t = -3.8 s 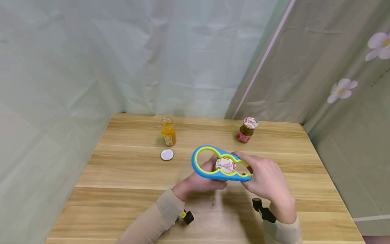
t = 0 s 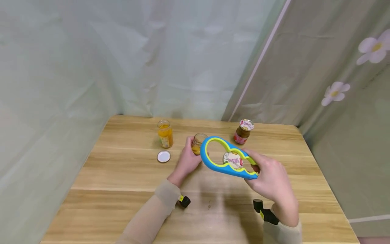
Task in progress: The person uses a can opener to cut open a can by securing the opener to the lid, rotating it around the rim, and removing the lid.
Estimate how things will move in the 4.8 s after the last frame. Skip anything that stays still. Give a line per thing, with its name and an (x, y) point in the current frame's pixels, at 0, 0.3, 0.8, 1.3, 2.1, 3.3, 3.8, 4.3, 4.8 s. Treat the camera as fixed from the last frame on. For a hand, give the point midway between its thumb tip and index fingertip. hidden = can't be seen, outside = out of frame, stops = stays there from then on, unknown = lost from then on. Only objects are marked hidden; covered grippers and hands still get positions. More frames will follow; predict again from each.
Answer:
blue and green jar opener: (229, 159) (228, 159) (228, 161) (228, 162) (226, 163) (225, 162) (223, 164) (221, 165) (217, 168)
short glass jar of yellow food: (199, 144) (198, 139) (197, 135) stops
white printed jar lid: (233, 161) (232, 161) (233, 162) (232, 164) (231, 165) (230, 164) (228, 165) (227, 166) (223, 169)
left hand: (197, 146) (195, 140) (193, 135) (190, 134) (185, 138) (185, 139) (211, 156) stops
right hand: (239, 163) (239, 163) (239, 165) (237, 167) (236, 167) (235, 166) (232, 166) (230, 166) (226, 167)

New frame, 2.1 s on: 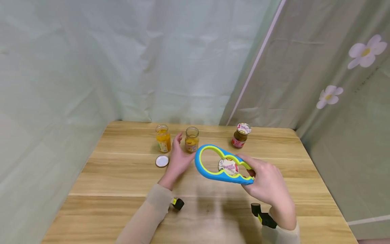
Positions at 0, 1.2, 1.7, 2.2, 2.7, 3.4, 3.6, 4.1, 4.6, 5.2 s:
blue and green jar opener: (224, 165) (223, 165) (221, 166) (218, 168) (215, 170) (215, 172) (215, 172) (215, 172) (215, 173) (217, 171)
white printed jar lid: (229, 167) (227, 167) (225, 167) (224, 168) (220, 171) (221, 173) (221, 173) (220, 172) (219, 173) (206, 167)
left hand: (183, 142) (183, 142) (208, 158) (209, 159) (209, 161) (211, 164) (212, 164) (211, 165) (211, 167) (207, 165)
right hand: (233, 169) (232, 168) (229, 168) (228, 168) (223, 169) (223, 170) (223, 170) (220, 168) (222, 168) (227, 167)

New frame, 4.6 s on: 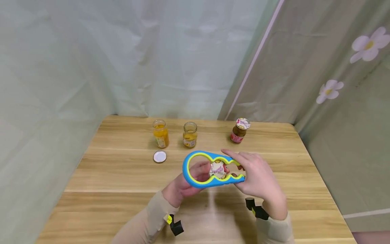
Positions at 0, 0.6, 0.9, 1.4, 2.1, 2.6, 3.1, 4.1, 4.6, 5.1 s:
blue and green jar opener: (213, 170) (216, 168) (217, 166) (217, 164) (218, 164) stops
white printed jar lid: (218, 170) (204, 163) (197, 157) (189, 159) stops
left hand: (209, 164) (205, 162) (197, 157) (189, 157) stops
right hand: (221, 165) (226, 164) (226, 164) (227, 162) (229, 162) stops

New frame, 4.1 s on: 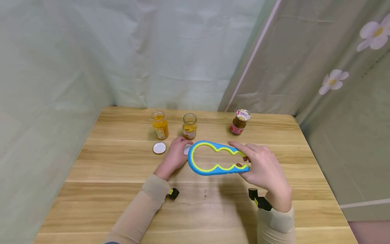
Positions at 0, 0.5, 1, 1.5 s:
blue and green jar opener: (218, 159) (219, 158) (219, 159) (235, 152)
left hand: (187, 150) (187, 150) (188, 149) (198, 144)
right hand: (229, 156) (229, 155) (230, 156) (244, 152)

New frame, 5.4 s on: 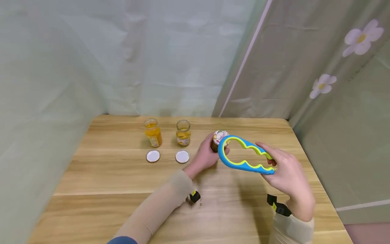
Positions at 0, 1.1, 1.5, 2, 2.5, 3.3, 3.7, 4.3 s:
blue and green jar opener: (245, 155) (205, 160) (203, 160) (202, 160) (202, 157) (203, 158) stops
brown jar with pink label: (216, 145) (202, 164) (205, 171) hidden hidden hidden hidden hidden
white printed jar lid: (221, 138) (207, 161) (209, 162) (207, 161) (208, 159) (208, 160) stops
left hand: (219, 141) (205, 164) (208, 166) (207, 165) (207, 164) (208, 166) stops
right hand: (254, 157) (217, 158) (216, 160) (214, 160) (213, 159) (214, 160) stops

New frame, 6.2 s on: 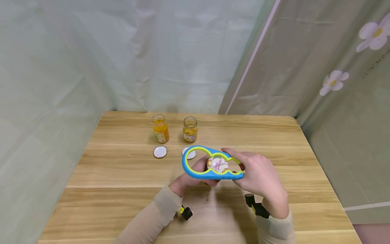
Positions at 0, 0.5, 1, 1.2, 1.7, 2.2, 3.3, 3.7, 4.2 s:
blue and green jar opener: (212, 164) (214, 159) (223, 149) (226, 146) (229, 144) (231, 144) (242, 141) stops
brown jar with pink label: (214, 175) (216, 171) (214, 166) (215, 164) (215, 161) (213, 156) (216, 132) stops
white printed jar lid: (218, 165) (221, 161) (229, 152) (232, 149) (235, 147) (237, 147) (248, 144) stops
left hand: (215, 172) (215, 168) (216, 165) (217, 163) (215, 160) (214, 156) (214, 131) stops
right hand: (221, 163) (224, 160) (232, 152) (235, 150) (238, 149) (240, 149) (252, 148) stops

